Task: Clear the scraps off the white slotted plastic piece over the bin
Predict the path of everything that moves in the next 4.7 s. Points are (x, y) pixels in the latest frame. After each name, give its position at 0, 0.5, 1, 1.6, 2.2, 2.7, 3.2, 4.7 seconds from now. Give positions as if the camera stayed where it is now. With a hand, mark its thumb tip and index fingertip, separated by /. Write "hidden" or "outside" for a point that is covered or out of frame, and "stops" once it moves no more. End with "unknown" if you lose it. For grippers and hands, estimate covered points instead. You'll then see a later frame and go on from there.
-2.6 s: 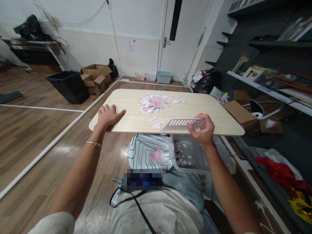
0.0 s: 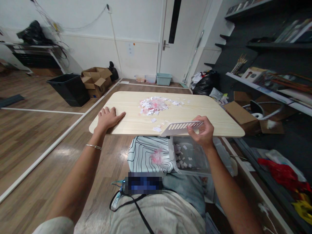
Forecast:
white slotted plastic piece: (181, 128) (182, 128) (181, 126) (188, 120) (176, 128) (193, 124) (185, 125) (186, 123)
right hand: (184, 126)/(194, 123) (184, 126)/(193, 124) (184, 125)/(194, 123) (191, 120)/(201, 119) (181, 125)/(187, 124) (196, 123)/(205, 120) (188, 123)/(197, 121) (189, 122)/(198, 121)

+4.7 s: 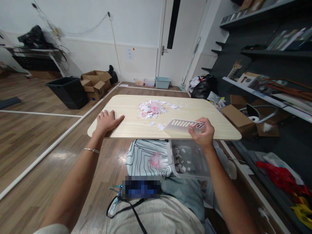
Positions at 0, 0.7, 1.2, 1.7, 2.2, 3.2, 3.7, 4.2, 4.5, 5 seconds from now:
white slotted plastic piece: (184, 126) (183, 129) (188, 126) (191, 127) (188, 127) (190, 127) (187, 129) (191, 129) (189, 128) (189, 126)
right hand: (187, 125)/(196, 124) (186, 127)/(194, 126) (190, 126)/(198, 124) (195, 126)/(203, 124) (192, 126)/(201, 124) (192, 125)/(203, 123) (188, 128)/(199, 126) (192, 127)/(203, 125) (191, 125)/(202, 123) (191, 125)/(200, 122)

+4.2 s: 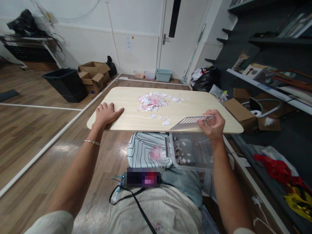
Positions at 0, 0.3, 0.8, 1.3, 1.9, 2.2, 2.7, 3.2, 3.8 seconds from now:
right hand: (194, 120)/(206, 118) (193, 119)/(204, 117) (193, 119)/(202, 116) (193, 119)/(201, 116) (193, 119)/(202, 115) (192, 120)/(199, 118) stops

